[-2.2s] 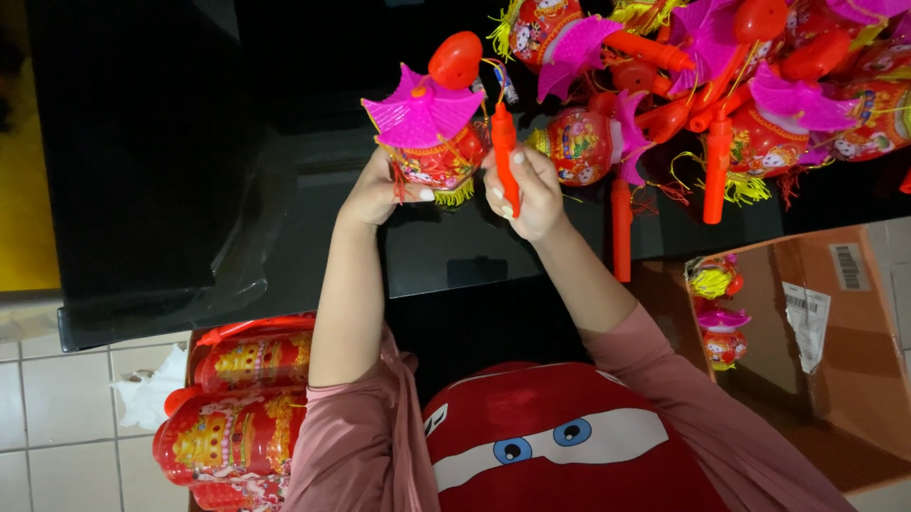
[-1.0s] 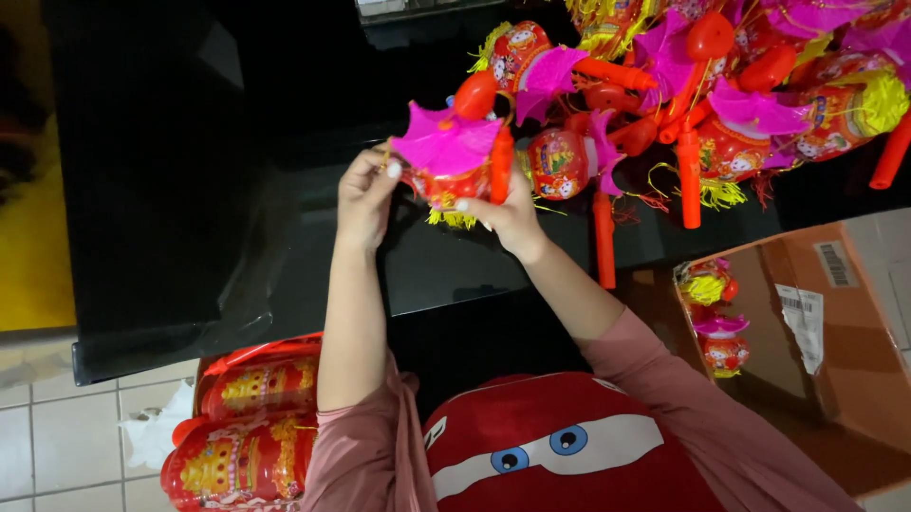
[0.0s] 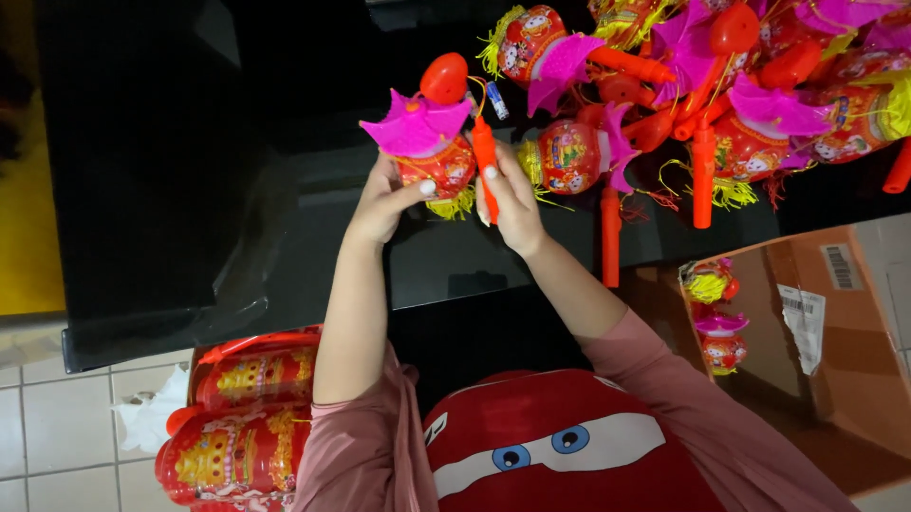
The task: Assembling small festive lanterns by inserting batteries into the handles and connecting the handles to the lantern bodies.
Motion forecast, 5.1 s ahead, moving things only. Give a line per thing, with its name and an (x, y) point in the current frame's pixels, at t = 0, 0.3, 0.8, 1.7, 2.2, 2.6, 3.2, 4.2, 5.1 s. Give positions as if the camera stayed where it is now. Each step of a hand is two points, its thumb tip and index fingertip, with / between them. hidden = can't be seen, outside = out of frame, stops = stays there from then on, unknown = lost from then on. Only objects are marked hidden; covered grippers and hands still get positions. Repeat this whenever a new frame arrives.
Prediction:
small red lantern with pink roof and handle: (430, 149) (426, 152) (425, 157) (450, 163) (450, 156) (469, 141) (480, 137) (488, 147) (518, 240)
left hand: (434, 188)/(421, 138) (428, 190)/(417, 140) (423, 196)/(421, 151) (433, 194)/(424, 138) (426, 171)/(417, 143) (421, 165)/(427, 159) (457, 156)/(452, 156) (435, 217)/(418, 168) (465, 292)/(470, 223)
right hand: (491, 167)/(473, 140) (497, 165)/(479, 163) (485, 177)/(482, 180) (454, 208)/(479, 137) (446, 208)/(480, 133) (471, 187)/(509, 122) (465, 187)/(520, 123) (494, 196)/(538, 129) (544, 319)/(577, 228)

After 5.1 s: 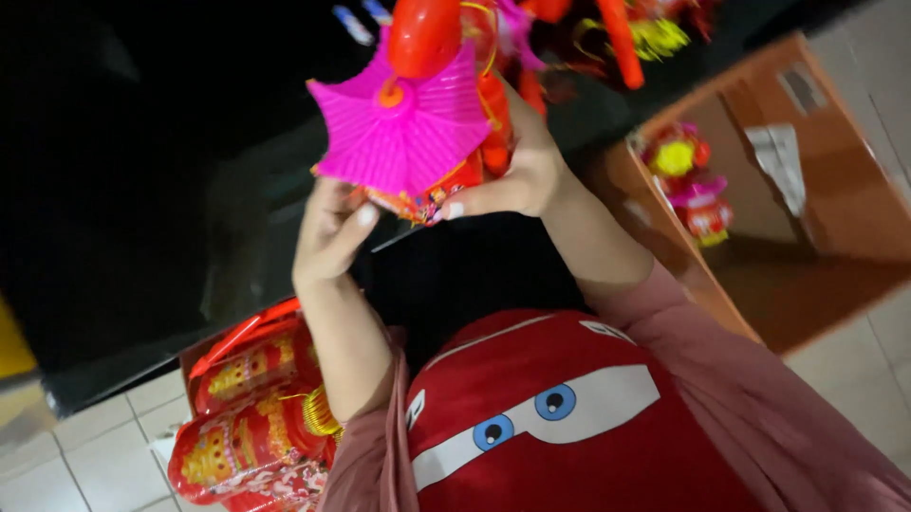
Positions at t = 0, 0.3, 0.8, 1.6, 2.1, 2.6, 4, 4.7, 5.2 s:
small red lantern with pink roof and handle: (410, 142) (633, 143) (741, 145) (669, 157) stops
small red lantern with pink roof: (468, 42) (468, 42) (468, 42) (468, 42) (478, 13) hidden outside outside outside
red tube lantern handle: hidden hidden hidden hidden hidden hidden (356, 85) (390, 63) (378, 62)
left hand: (371, 213)/(358, 141) (595, 214)/(594, 137) (745, 191)/(720, 155) (648, 119)/(661, 69) (488, 74)/outside unknown
right hand: (443, 208)/(438, 94) (652, 194)/(662, 156) (779, 128)/(745, 137) (755, 120)/(784, 101) (517, 148)/(524, 112) (510, 96)/(545, 36) (325, 70)/outside (378, 8)/outside (382, 9)/outside

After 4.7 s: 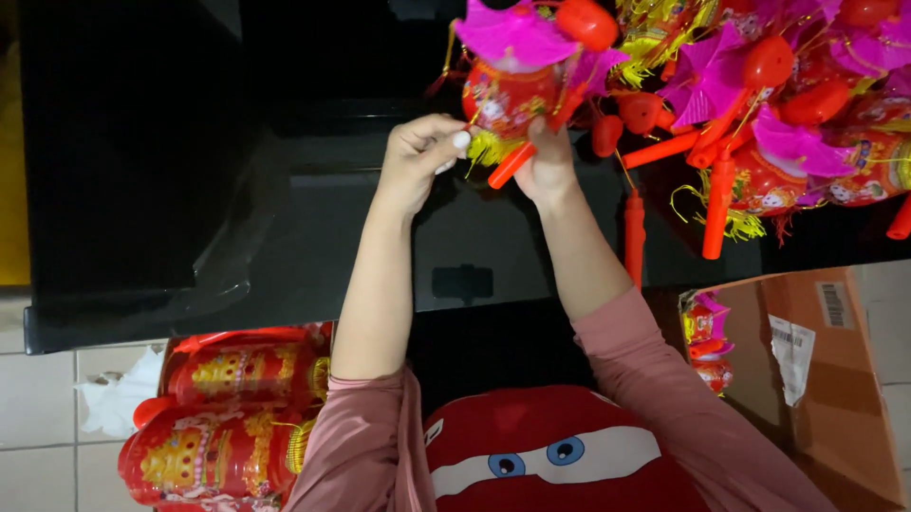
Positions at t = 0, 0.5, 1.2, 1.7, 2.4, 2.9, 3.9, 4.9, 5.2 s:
small red lantern with pink roof: (512, 81) (523, 97) (528, 114) (524, 115) (451, 97) (432, 102) (433, 113) (430, 89) (422, 77)
red tube lantern handle: (517, 161) (526, 175) (529, 188) (527, 187) (492, 156) (431, 182) (419, 195) (460, 164) (437, 158)
left hand: (467, 139)/(470, 127) (449, 131)/(443, 84) (450, 121)/(441, 71) (462, 127)/(460, 136) (458, 131)/(434, 85) (408, 137)/(411, 98) (395, 137)/(414, 113) (420, 123)/(403, 83) (393, 103)/(402, 71)
right hand: (532, 117)/(521, 78) (555, 138)/(515, 89) (570, 145)/(528, 87) (563, 153)/(524, 97) (461, 157)/(495, 74) (499, 140)/(495, 127) (477, 159)/(494, 134) (471, 147)/(458, 114) (459, 151)/(448, 172)

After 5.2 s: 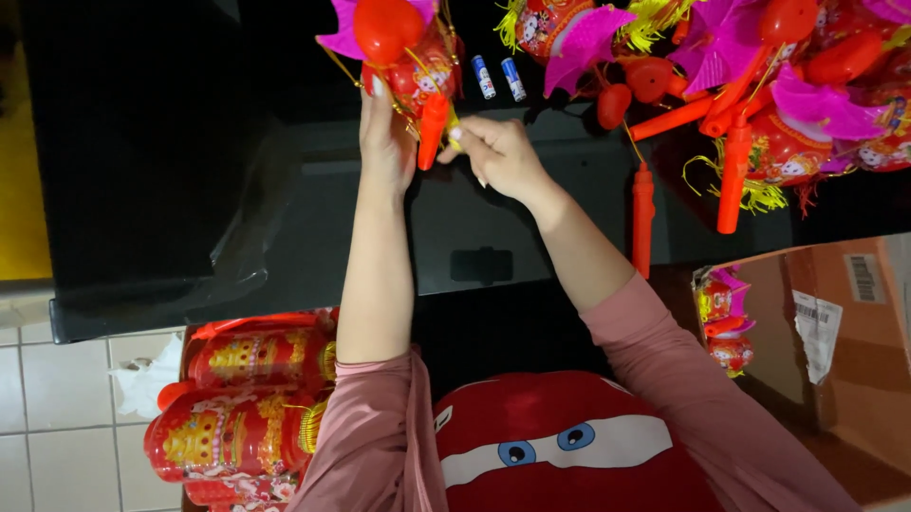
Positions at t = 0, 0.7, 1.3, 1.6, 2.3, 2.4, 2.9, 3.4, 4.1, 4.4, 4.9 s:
small red lantern with pink roof: (406, 54) (489, 74) (465, 98) (433, 126) (393, 178) (355, 189) stops
red tube lantern handle: (430, 139) (482, 159) (499, 179) (478, 194) (527, 181) (534, 183) (532, 200) (520, 187) (523, 184) (511, 180) (519, 184)
left hand: (381, 84)/(390, 49) (459, 122)/(458, 69) (409, 140)/(376, 58) (439, 136)/(409, 101) (403, 170)/(345, 165) (413, 184)/(355, 169) (501, 169)/(510, 145) (470, 161)/(478, 144) stops
right hand: (454, 131)/(444, 153) (481, 123)/(502, 57) (490, 131)/(485, 78) (436, 180)/(442, 93) (533, 179)/(520, 161) (540, 182)/(526, 161) (544, 201)/(526, 188) (536, 206)/(536, 177) (542, 201)/(539, 183) (547, 192)/(533, 189) (536, 197)/(536, 187)

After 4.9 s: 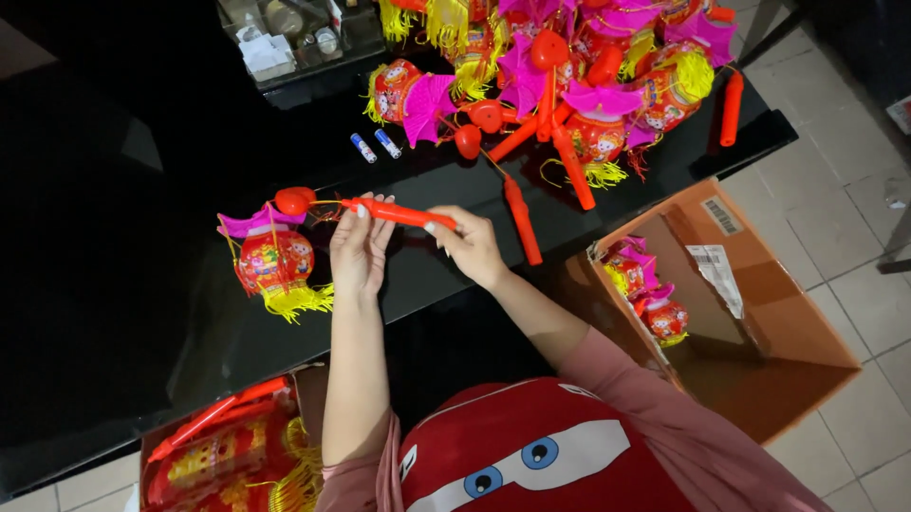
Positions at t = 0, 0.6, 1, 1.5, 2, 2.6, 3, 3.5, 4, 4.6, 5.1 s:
red tube lantern handle: (413, 218) (417, 212) (387, 238) (343, 201) (335, 193) (341, 187) (335, 187) (340, 191) (340, 189) (327, 190) (350, 178)
blue and white AA battery: (363, 148) (363, 148) (363, 148) (363, 148) (355, 151) (345, 139) hidden hidden hidden hidden hidden
blue and white AA battery: (387, 144) (387, 144) (387, 144) (387, 144) hidden hidden hidden (369, 152) (339, 148) (319, 163) (323, 159)
left hand: (364, 208)/(369, 195) (355, 208)/(367, 195) (351, 199)/(371, 190) (321, 182)/(349, 181) (311, 164)/(328, 164) (315, 165)/(325, 161) (312, 164)/(322, 161) (315, 166)/(325, 163) (315, 165)/(326, 161) (301, 166)/(310, 158) (300, 168)/(313, 153)
right hand: (429, 224)/(426, 216) (432, 226)/(432, 206) (388, 253)/(382, 234) (379, 237)/(354, 222) (359, 157)/(354, 145) (346, 131)/(356, 117) (338, 146)/(335, 140) (372, 156)/(359, 133) (340, 141)/(332, 125) (328, 191)/(324, 176) (340, 172)/(334, 169)

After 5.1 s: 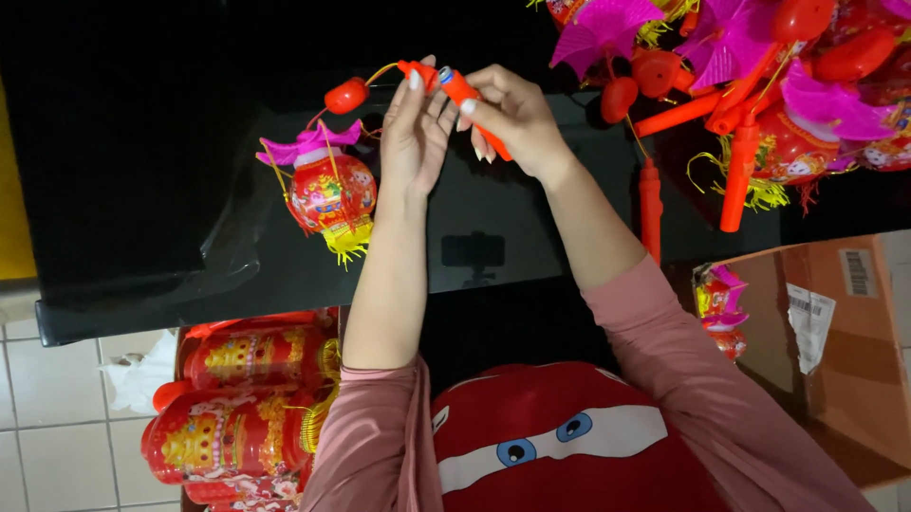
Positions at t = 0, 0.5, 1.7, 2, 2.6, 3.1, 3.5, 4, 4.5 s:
small red lantern with pink roof: (329, 186) (329, 186) (329, 186) (329, 186) (329, 186) (329, 186) (343, 172) (387, 115) (403, 60)
red tube lantern handle: (474, 114) (478, 108) (485, 132) (474, 111) (463, 115) (462, 113) (481, 125) (497, 85) (519, 64)
left hand: (414, 79)/(431, 60) (442, 87)/(446, 67) (434, 92)/(447, 68) (436, 92)/(440, 68) (428, 91)/(441, 67) (430, 94)/(437, 72) (467, 111)/(469, 79) (432, 140)/(334, 51) (390, 68)/(367, 31)
right hand: (464, 104)/(457, 95) (467, 108)/(465, 78) (472, 98)/(449, 117) (456, 119)/(461, 105) (452, 115)/(452, 105) (447, 116)/(448, 106) (466, 92)/(462, 100) (500, 67)/(473, 81) (525, 44)/(493, 58)

